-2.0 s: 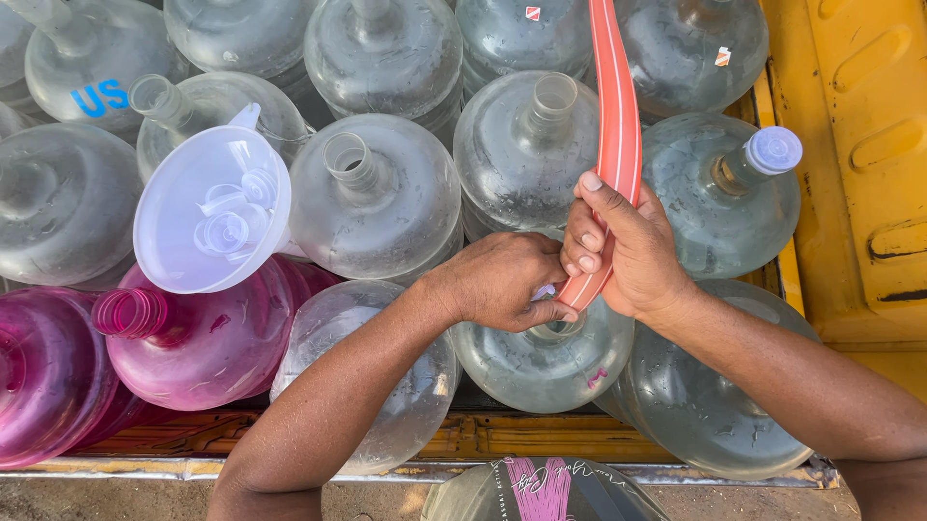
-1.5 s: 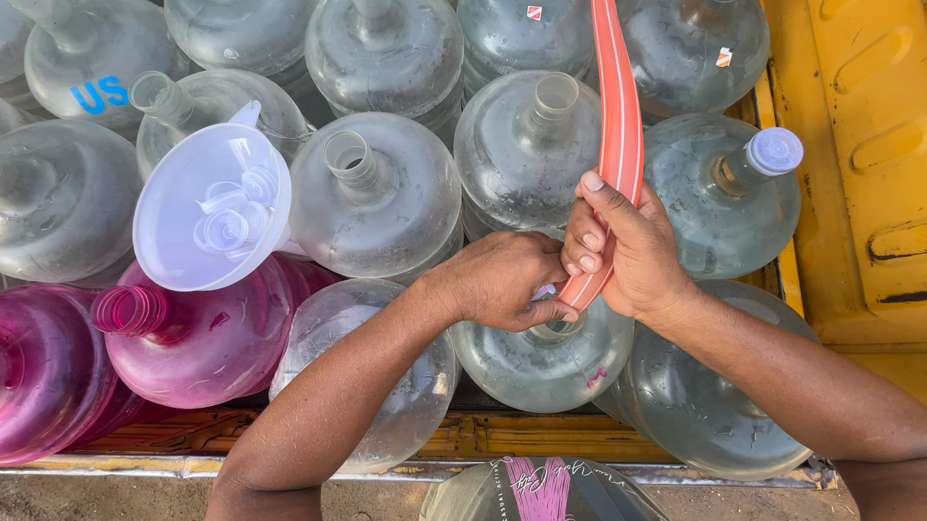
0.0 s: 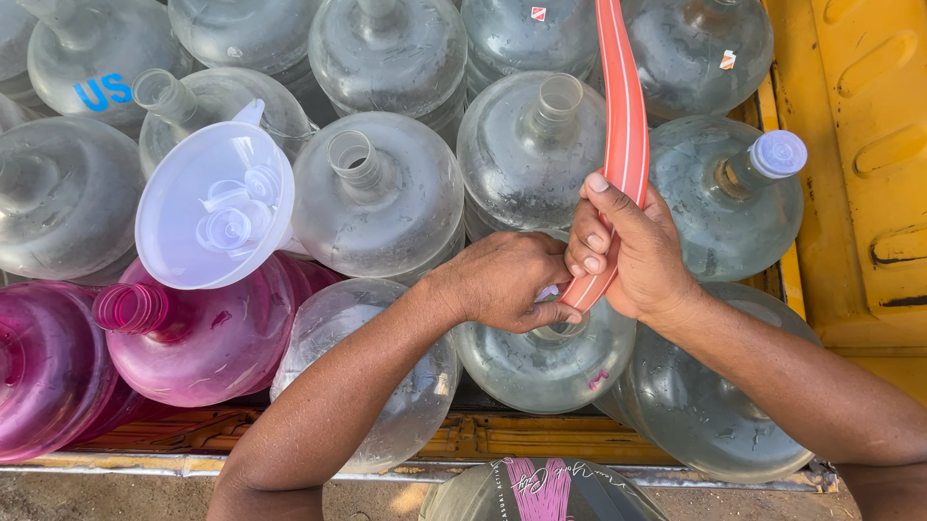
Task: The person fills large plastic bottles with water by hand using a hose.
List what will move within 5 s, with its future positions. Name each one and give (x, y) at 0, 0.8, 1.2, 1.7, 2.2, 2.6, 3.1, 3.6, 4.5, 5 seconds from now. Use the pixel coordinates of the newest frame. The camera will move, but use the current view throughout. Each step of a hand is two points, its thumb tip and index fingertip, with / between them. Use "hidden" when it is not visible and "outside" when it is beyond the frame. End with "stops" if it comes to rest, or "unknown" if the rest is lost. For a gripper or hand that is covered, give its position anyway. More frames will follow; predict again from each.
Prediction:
left hand: (576, 327)/(557, 295) (569, 328)/(559, 293) (572, 325)/(562, 293) (569, 324)/(562, 292) (573, 325)/(561, 291) (572, 323)/(560, 286) (574, 323)/(559, 289) (557, 315)/(562, 264) (566, 323)/(566, 269) (566, 324)/(565, 273)
right hand: (600, 181)/(590, 192) (602, 179)/(593, 194) (600, 181)/(585, 182) (606, 170)/(571, 174) (610, 170)/(586, 174) stops

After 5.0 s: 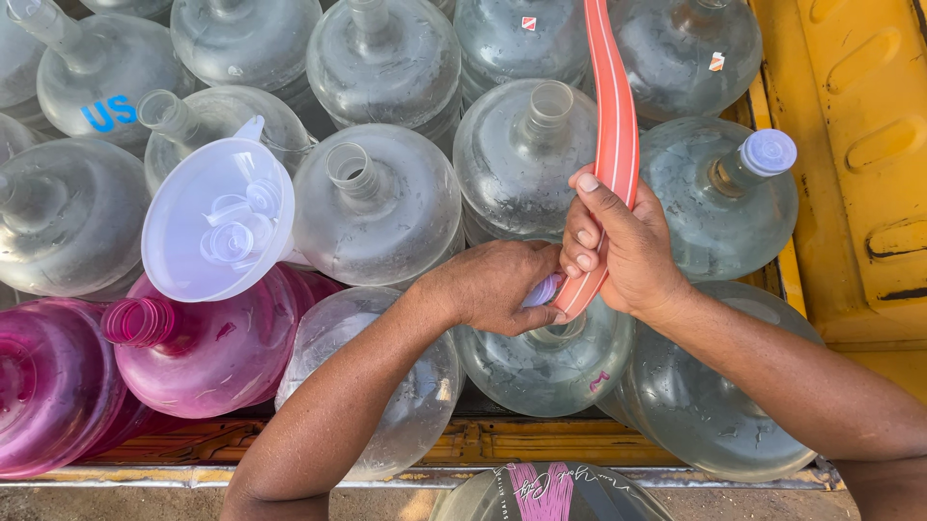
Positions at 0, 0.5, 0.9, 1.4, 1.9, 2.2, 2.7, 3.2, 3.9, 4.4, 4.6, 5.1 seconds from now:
orange hose with white stripes: (618, 148) (620, 144) (617, 144) (630, 110) outside outside outside (580, 19) outside (585, 10) (587, 10) (590, 2)
lavender plastic bottle cap: (543, 291) (544, 292) (544, 294) (549, 270) (528, 224) (551, 308) hidden hidden (547, 318) (573, 326) (582, 332) (563, 329)
left hand: (561, 324)/(559, 275) (556, 321)/(559, 278) (556, 323)/(559, 280) (556, 289)/(569, 244) (563, 234)/(528, 197) (585, 325)/(549, 280) (605, 316)/(594, 278) (582, 322)/(579, 301) (587, 365)/(565, 294) (623, 337)/(576, 295) (593, 321)/(581, 297) (613, 315)/(589, 250)
right hand: (589, 181)/(578, 184) (587, 182)/(585, 181) (585, 184)/(580, 184) (597, 137)/(589, 144) outside outside outside outside/(552, 10) outside/(555, 3) outside/(560, 3) outside/(559, 5) outside/(554, 9)

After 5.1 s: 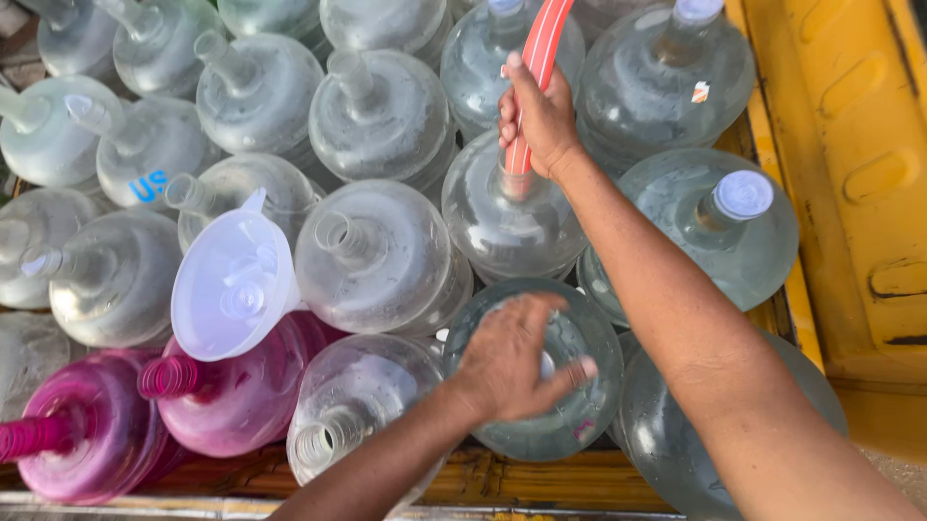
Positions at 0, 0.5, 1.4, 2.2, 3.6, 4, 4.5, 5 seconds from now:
orange hose with white stripes: (537, 65) (536, 43) (514, 30) (519, 32) (527, 35) stops
left hand: (581, 362)/(555, 298) (534, 168)/(512, 156) (541, 160)/(524, 132) (549, 176)/(557, 164) stops
right hand: (514, 55)/(509, 73) (529, 31)/(521, 33) (491, 62)/(492, 47) (498, 62)/(499, 50) (493, 44)/(504, 47) (495, 42)/(506, 42) (503, 42)/(512, 49) (503, 39)/(511, 40)

